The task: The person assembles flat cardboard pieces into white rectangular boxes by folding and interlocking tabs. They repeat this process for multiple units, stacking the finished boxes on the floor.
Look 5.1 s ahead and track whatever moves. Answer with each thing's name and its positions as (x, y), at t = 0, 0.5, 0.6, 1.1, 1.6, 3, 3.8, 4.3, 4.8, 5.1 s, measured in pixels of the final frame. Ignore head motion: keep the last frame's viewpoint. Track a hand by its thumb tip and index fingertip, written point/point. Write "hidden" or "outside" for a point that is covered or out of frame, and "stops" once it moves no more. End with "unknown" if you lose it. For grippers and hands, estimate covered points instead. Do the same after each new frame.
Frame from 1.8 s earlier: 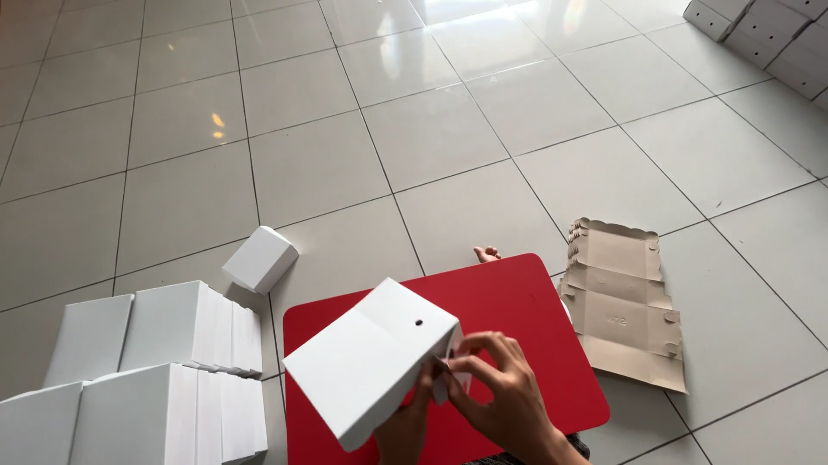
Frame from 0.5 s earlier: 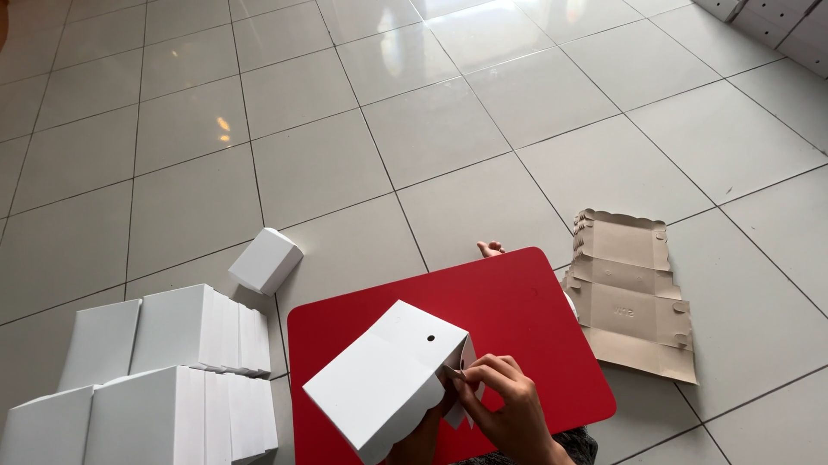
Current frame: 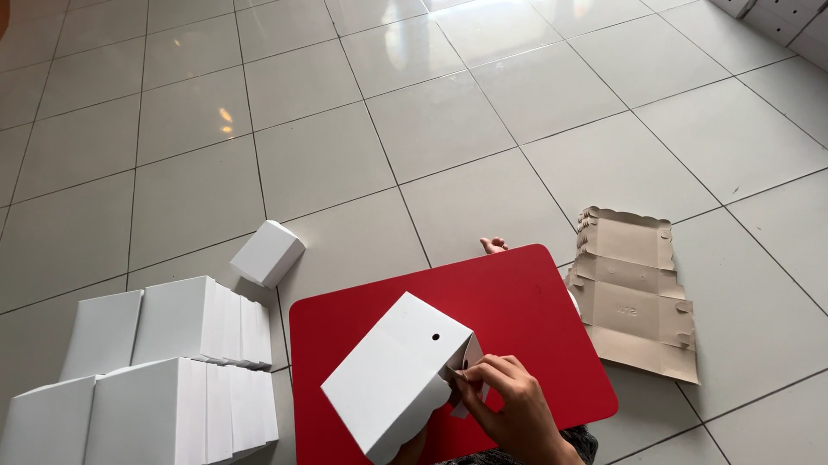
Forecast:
white cardboard box: (401, 375) (408, 365) (413, 370) (419, 383) (434, 378) (425, 360) (417, 359) (417, 362) (423, 368) (429, 380)
right hand: (459, 382)/(463, 388) (455, 389)/(463, 382) (458, 388)/(468, 383) (452, 383)/(446, 355) (459, 373)/(470, 338) (458, 381)/(468, 384) (450, 382)/(458, 388) (448, 394)/(446, 393) (454, 403)/(456, 385) (451, 457)/(464, 356)

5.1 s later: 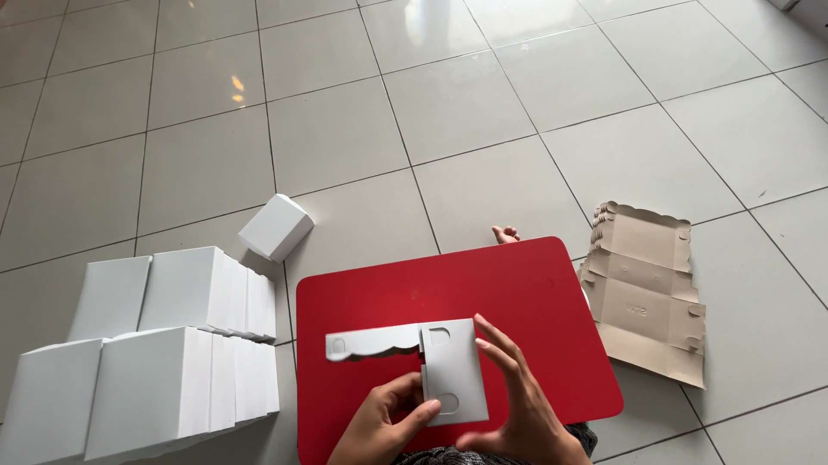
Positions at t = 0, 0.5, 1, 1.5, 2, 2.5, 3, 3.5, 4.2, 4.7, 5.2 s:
white cardboard box: (437, 366) (459, 357) (470, 359) (475, 365) (487, 358) (468, 348) (444, 351) (407, 334) (20, 268) (81, 291) (96, 297)
left hand: (442, 404)/(453, 384) (412, 376)/(416, 338) (326, 324)/(363, 301) (429, 344)/(456, 334) (464, 364)/(439, 309) (470, 380)/(443, 305) (465, 391)/(456, 327) (394, 399)/(355, 360) (35, 340)/outside (91, 339)/(44, 341) (64, 361)/outside
right hand: (456, 443)/(475, 345) (479, 396)/(505, 316) (548, 328)/(519, 329) (497, 353)/(505, 298) (506, 317)/(497, 287) (497, 327)/(487, 299) (479, 330)/(474, 313) (436, 298)/(435, 301) (53, 210)/(58, 204) (80, 249)/(78, 246) (93, 236)/(96, 227)

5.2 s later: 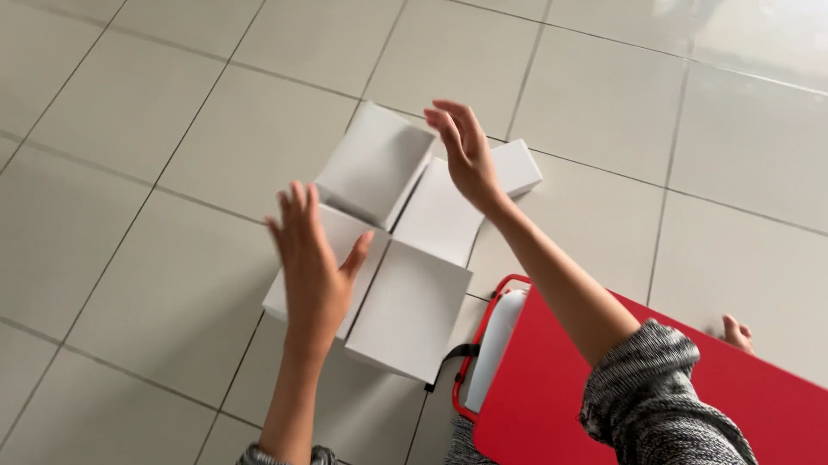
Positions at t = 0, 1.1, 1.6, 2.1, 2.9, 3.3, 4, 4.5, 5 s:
brown and white cardboard box blank: outside outside outside outside outside (724, 454) (708, 450) outside (698, 448)
left hand: (372, 237)/(311, 189) outside outside outside outside (644, 319)/(628, 275) outside outside (670, 445)/(704, 410)
right hand: (441, 121)/(433, 107) outside outside outside outside outside outside outside (674, 457)/(708, 425)

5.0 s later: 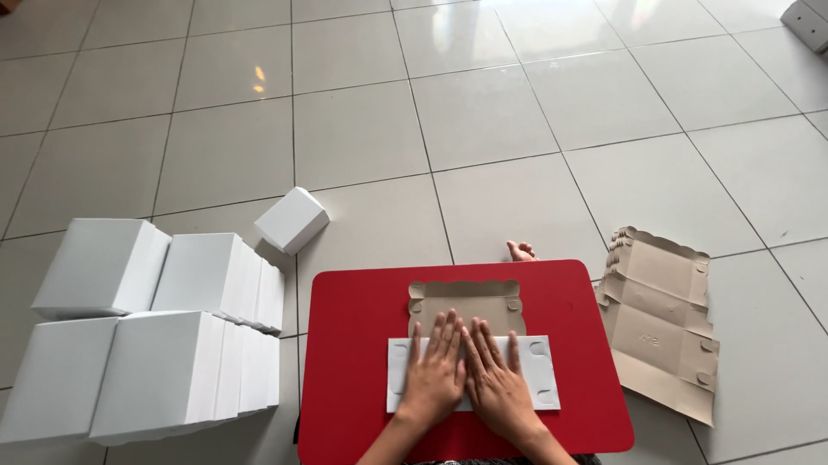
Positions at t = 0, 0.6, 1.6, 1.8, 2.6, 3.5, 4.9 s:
brown and white cardboard box blank: (471, 351) (470, 352) (470, 358) (470, 359) (487, 325) (462, 350) (445, 349)
left hand: (460, 362)/(456, 319) (432, 344)/(431, 306) (456, 334)/(450, 297) (427, 331)/(416, 296) (437, 301)/(447, 295) (494, 370)/(492, 375) (484, 383)/(491, 366)
right hand: (464, 370)/(467, 329) (442, 310)/(457, 271) (467, 332)/(469, 301) (507, 326)/(510, 297) (546, 326)/(546, 319) (523, 374)/(527, 380) (502, 386)/(505, 382)

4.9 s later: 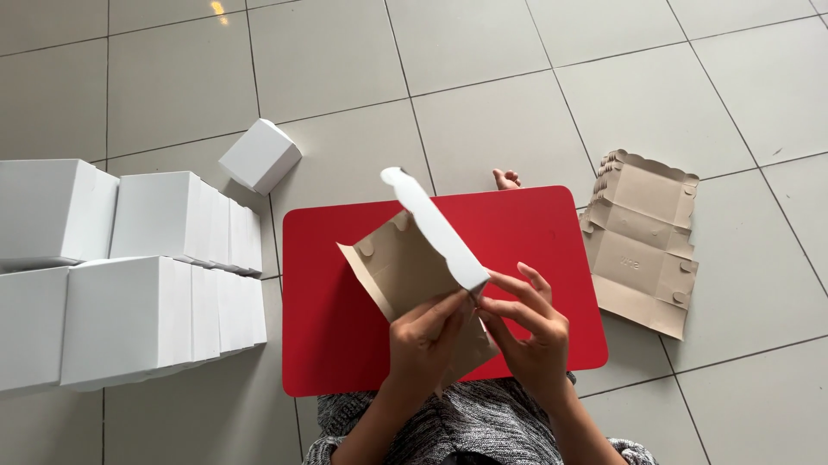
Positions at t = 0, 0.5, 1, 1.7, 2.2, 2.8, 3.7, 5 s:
brown and white cardboard box blank: (420, 278) (428, 277) (441, 266) (419, 266) (419, 268) (418, 255) (417, 250) (377, 274)
left hand: (461, 309)/(468, 293) (452, 307)/(454, 307) (352, 321)/(374, 278) (460, 324)/(456, 306) (458, 344)/(458, 305) (446, 341)/(482, 323) (461, 321)/(456, 277) (424, 314)/(420, 324)
right hand: (479, 312)/(482, 307) (509, 295)/(515, 276) (512, 280)/(510, 283) (478, 310)/(485, 314) (476, 308)/(477, 310) (470, 334)/(470, 326) (526, 235)/(550, 213) (436, 321)/(433, 303)

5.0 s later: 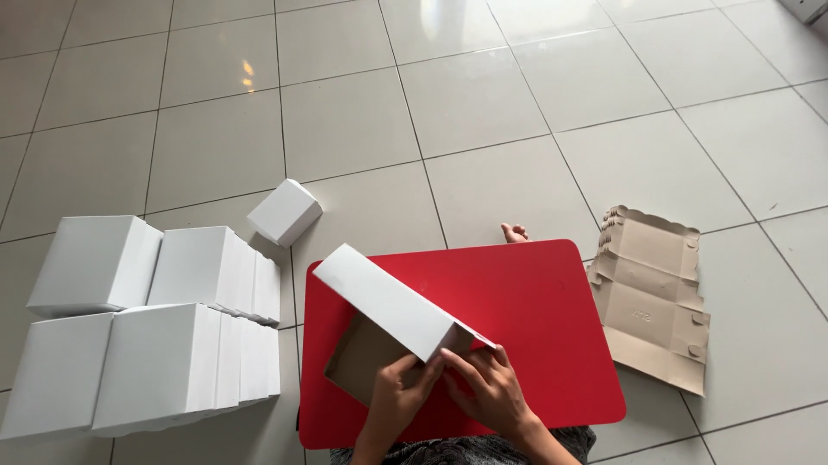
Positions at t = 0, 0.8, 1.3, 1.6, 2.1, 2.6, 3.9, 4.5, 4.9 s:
brown and white cardboard box blank: (395, 323) (417, 322) stops
left hand: (440, 363)/(435, 373) (453, 359)/(453, 371) (460, 365)/(460, 362) (462, 369)/(463, 358) (464, 375)/(467, 359) (457, 372)/(465, 370) (470, 370)/(474, 363) (467, 366)/(466, 358) (466, 365)/(468, 356)
right hand: (451, 371)/(448, 352) (469, 367)/(477, 376) (475, 362)/(484, 378) (474, 362)/(484, 376) (474, 356)/(487, 378) (473, 362)/(490, 383) (475, 358)/(493, 377) (480, 366)/(496, 381) (473, 371)/(480, 367)

